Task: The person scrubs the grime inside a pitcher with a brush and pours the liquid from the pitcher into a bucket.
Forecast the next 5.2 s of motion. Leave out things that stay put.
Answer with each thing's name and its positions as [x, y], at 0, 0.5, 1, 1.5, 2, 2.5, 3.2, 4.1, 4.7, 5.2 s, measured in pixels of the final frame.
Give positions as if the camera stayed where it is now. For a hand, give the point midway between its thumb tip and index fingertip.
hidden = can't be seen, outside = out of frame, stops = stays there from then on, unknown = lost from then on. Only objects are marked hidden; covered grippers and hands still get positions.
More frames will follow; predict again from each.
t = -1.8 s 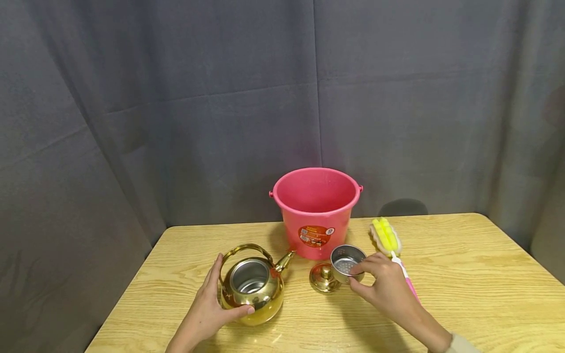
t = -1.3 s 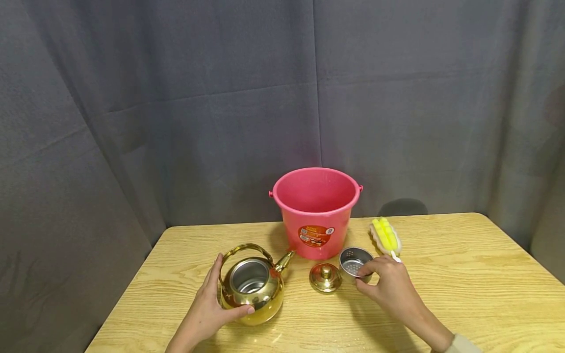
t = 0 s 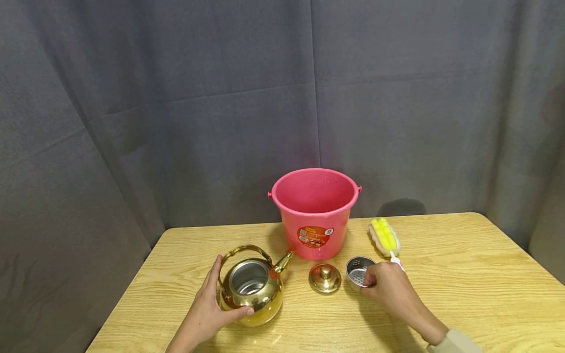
pink-handled yellow sponge brush: [396, 261] [396, 261] [396, 261] [396, 261] [396, 261] [396, 261] [396, 261] [396, 261] [396, 261] [402, 275]
right hand: [362, 282] [363, 283] [360, 284] [359, 280] [365, 261] [387, 254] [407, 263] [408, 280] [405, 295] [406, 297]

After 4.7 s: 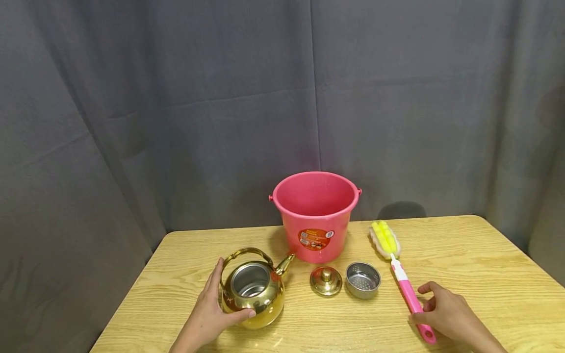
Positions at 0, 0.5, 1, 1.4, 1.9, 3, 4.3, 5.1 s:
pink-handled yellow sponge brush: [400, 274] [401, 274] [400, 272] [397, 272] [402, 270] [412, 266] [437, 258] [422, 253]
right hand: [406, 297] [407, 299] [408, 290] [409, 288] [408, 284] [418, 276] [447, 273] [437, 272]

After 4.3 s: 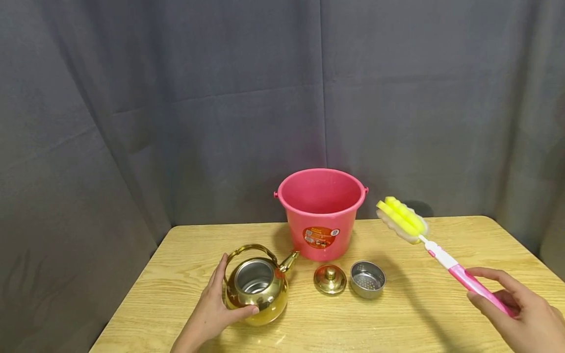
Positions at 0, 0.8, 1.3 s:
pink-handled yellow sponge brush: [445, 260] [430, 254] [396, 259]
right hand: [455, 275] [445, 274] [418, 277]

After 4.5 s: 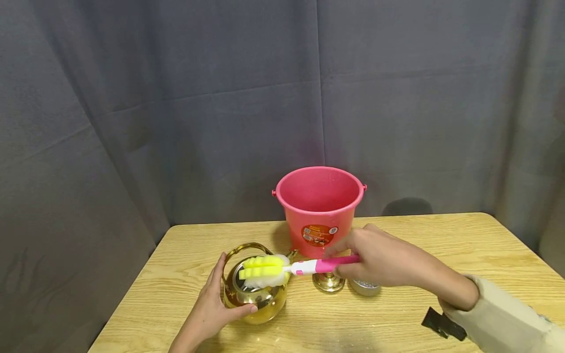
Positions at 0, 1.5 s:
pink-handled yellow sponge brush: [305, 268] [278, 262]
right hand: [327, 263] [295, 255]

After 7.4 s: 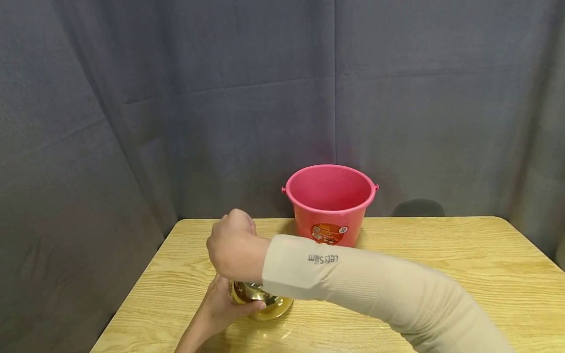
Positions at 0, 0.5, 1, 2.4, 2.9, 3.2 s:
pink-handled yellow sponge brush: hidden hidden [263, 277] [268, 269] [275, 263] [277, 262]

